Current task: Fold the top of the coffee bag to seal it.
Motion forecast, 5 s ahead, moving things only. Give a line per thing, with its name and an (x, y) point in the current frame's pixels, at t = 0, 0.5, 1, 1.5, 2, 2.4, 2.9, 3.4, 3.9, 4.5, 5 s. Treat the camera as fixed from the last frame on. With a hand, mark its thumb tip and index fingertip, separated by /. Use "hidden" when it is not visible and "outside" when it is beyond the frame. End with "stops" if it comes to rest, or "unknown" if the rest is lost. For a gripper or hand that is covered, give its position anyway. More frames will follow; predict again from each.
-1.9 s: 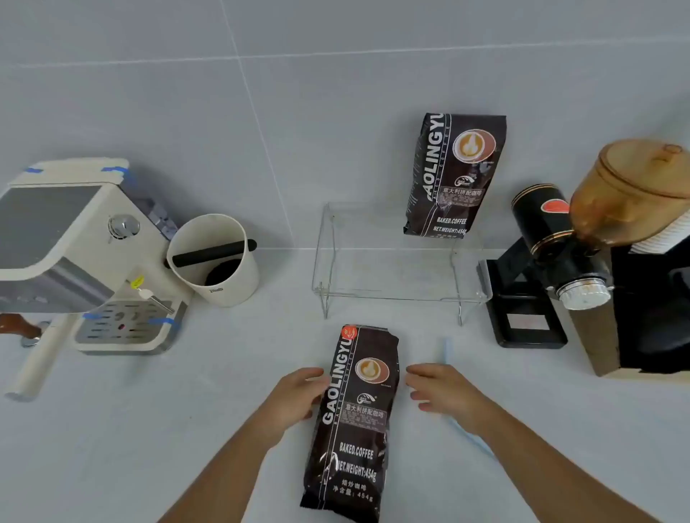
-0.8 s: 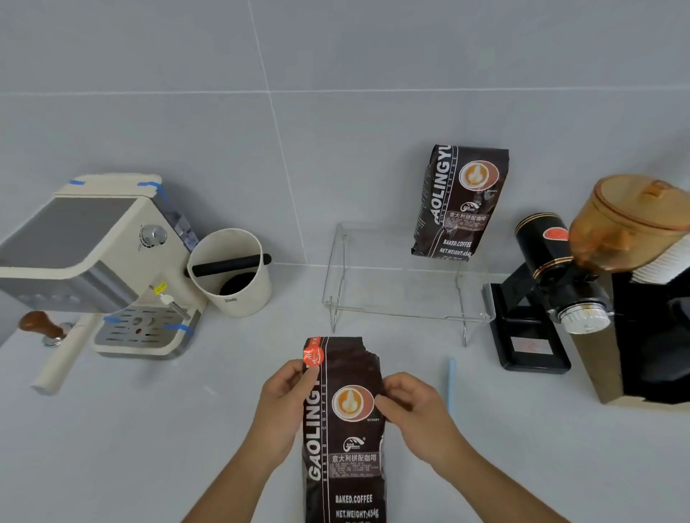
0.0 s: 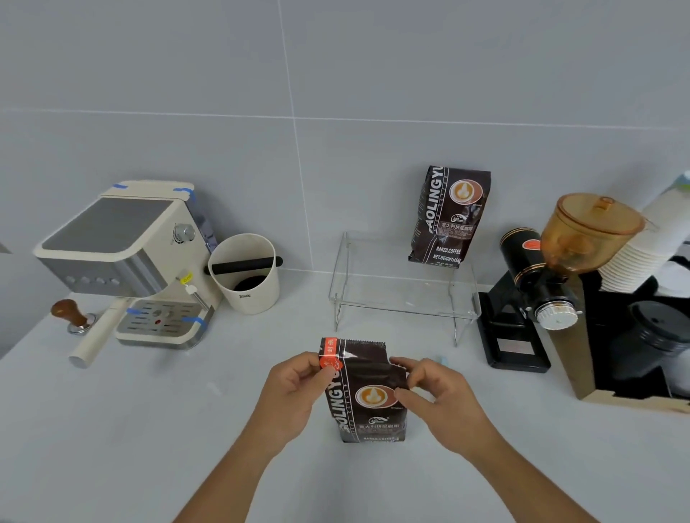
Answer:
dark brown coffee bag: (368, 399) (366, 400) (367, 408) (366, 412) (367, 412) (368, 414) (368, 418) (368, 412) stops
light blue sealing clip: (440, 359) (440, 359) (440, 359) (440, 359) (440, 359) (440, 359) (440, 359) (440, 359) (440, 359) (440, 359) (455, 429)
left hand: (329, 371)/(339, 373) (333, 361)/(340, 361) (338, 368)/(344, 341) (341, 367)/(346, 372) (342, 372)/(354, 361) (347, 387)/(354, 366) (351, 382)/(357, 384) (345, 377)/(346, 378) (338, 372)/(349, 367) (330, 377)/(341, 368) (327, 382)/(340, 371)
right hand: (395, 394)/(407, 394) (390, 384)/(388, 381) (381, 370)/(371, 355) (376, 365)/(377, 370) (376, 360)/(371, 361) (372, 377)/(367, 373) (383, 385)/(375, 386) (397, 380)/(388, 382) (403, 373)/(397, 373) (475, 432)/(475, 423) (488, 456)/(489, 465)

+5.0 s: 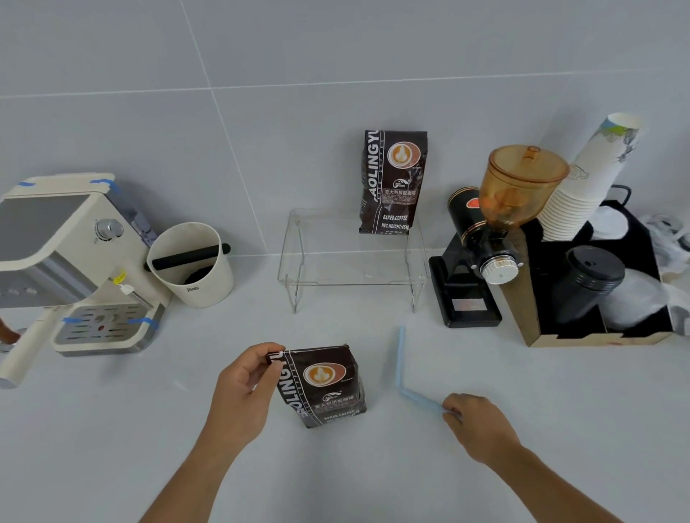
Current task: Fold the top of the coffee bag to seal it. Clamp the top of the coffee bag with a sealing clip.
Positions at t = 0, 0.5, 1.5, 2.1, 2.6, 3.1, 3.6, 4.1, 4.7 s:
light blue sealing clip: (406, 391) (385, 353) (264, 366) (247, 373) (265, 347) (278, 352) (264, 355) (273, 365) (269, 369)
left hand: (277, 364)/(286, 352) (278, 361)/(286, 352) (279, 352)/(289, 325) (281, 355)/(285, 330) (279, 353)/(260, 328) (275, 352)/(279, 339) (268, 352)/(277, 345) stops
right hand: (446, 410)/(447, 418) (420, 384)/(419, 388) (361, 340)/(350, 341) (294, 381)/(301, 352) (319, 365)/(336, 359) (372, 354)/(354, 344) (363, 344)/(345, 331) (351, 349)/(337, 330) (344, 352)/(331, 339)

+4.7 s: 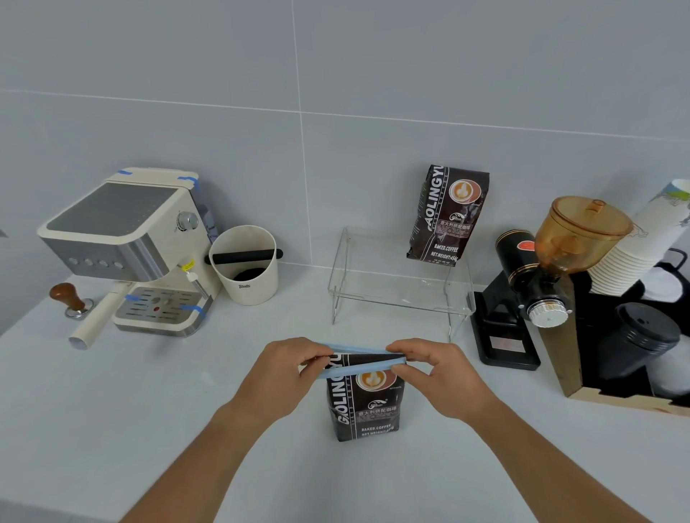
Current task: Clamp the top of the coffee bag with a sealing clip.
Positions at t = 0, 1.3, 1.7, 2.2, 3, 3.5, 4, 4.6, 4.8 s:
left hand: (323, 358)/(332, 353) (324, 376)/(330, 339) (326, 381)/(332, 336) (328, 354)/(335, 353) (320, 375)/(326, 342) (320, 369)/(324, 360) (318, 369)/(318, 363) (319, 367)/(321, 363) (324, 373)/(325, 366)
right hand: (393, 367)/(386, 351) (402, 370)/(393, 352) (403, 371)/(392, 353) (409, 366)/(401, 348) (399, 364)/(395, 349) (393, 366)/(388, 349) (390, 367)/(387, 351) (389, 370)/(391, 358) (388, 374)/(386, 348)

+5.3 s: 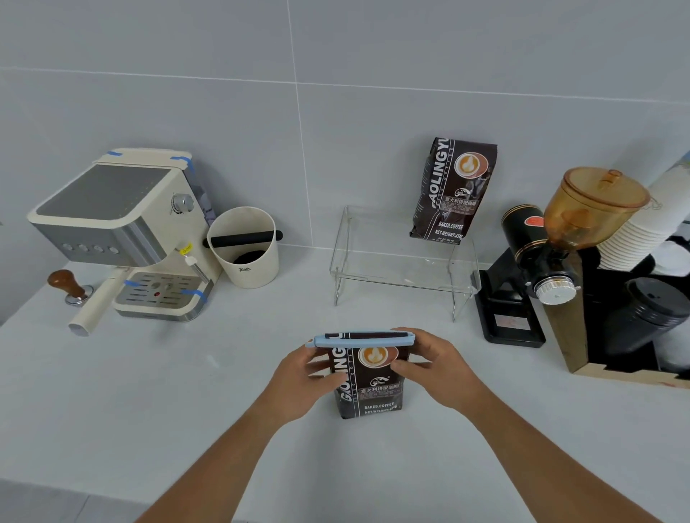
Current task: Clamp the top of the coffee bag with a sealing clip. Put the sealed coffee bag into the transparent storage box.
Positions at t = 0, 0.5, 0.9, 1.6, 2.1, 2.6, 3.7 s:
dark brown coffee bag: (368, 375) (368, 368) (367, 331) (380, 183) (385, 154) (382, 184) (380, 186)
light blue sealing clip: (362, 340) (361, 330) (364, 277) (377, 105) (382, 94) (381, 143) (379, 141)
left hand: (343, 376)/(341, 344) (355, 392)/(342, 361) (350, 347)/(341, 325) (356, 200)/(345, 177) (367, 167)/(362, 146) (367, 190)/(358, 174) (365, 201)/(362, 180)
right hand: (392, 363)/(389, 335) (390, 392)/(394, 349) (391, 349)/(386, 321) (403, 207)/(401, 179) (402, 172)/(405, 140) (398, 207)/(396, 177) (395, 207)/(390, 185)

